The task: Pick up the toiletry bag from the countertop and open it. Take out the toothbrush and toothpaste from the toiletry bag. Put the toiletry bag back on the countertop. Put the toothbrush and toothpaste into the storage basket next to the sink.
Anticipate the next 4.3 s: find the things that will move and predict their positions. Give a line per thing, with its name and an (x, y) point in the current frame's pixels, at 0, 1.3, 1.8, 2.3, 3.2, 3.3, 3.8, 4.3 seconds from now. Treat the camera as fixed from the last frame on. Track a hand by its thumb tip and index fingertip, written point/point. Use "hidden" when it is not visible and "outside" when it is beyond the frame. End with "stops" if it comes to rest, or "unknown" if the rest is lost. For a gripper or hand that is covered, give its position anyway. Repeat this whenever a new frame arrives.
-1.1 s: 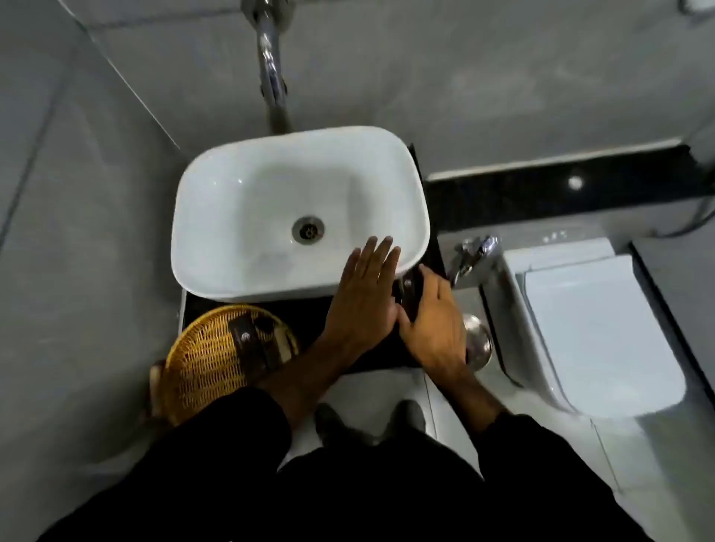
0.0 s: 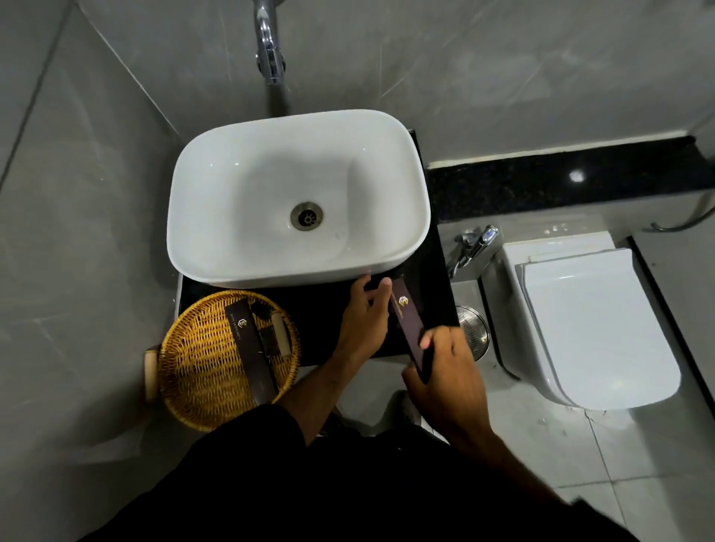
long dark brown toiletry box: (409, 322) (437, 290) (466, 316) (498, 302) hidden hidden hidden hidden
white toothbrush: hidden (345, 305) (376, 323) (375, 330) (302, 396) (289, 392) (228, 366) (222, 360)
small toothpaste tube: hidden (365, 307) (404, 304) (397, 306) (260, 329) (238, 336) (196, 345) (194, 348)
left hand: (386, 280)/(371, 274) (377, 315)/(371, 323) (415, 298)/(407, 314) (410, 296)/(398, 317) (250, 306)/(271, 323) (222, 319)/(252, 331) (196, 346)/(199, 346) (194, 363)/(189, 355)
right hand: (407, 371)/(421, 350) (470, 309)/(534, 283) (423, 361)/(443, 322) (494, 321)/(536, 299) (309, 376)/(281, 375) (286, 377)/(265, 382) (229, 369)/(229, 366) (228, 357)/(227, 357)

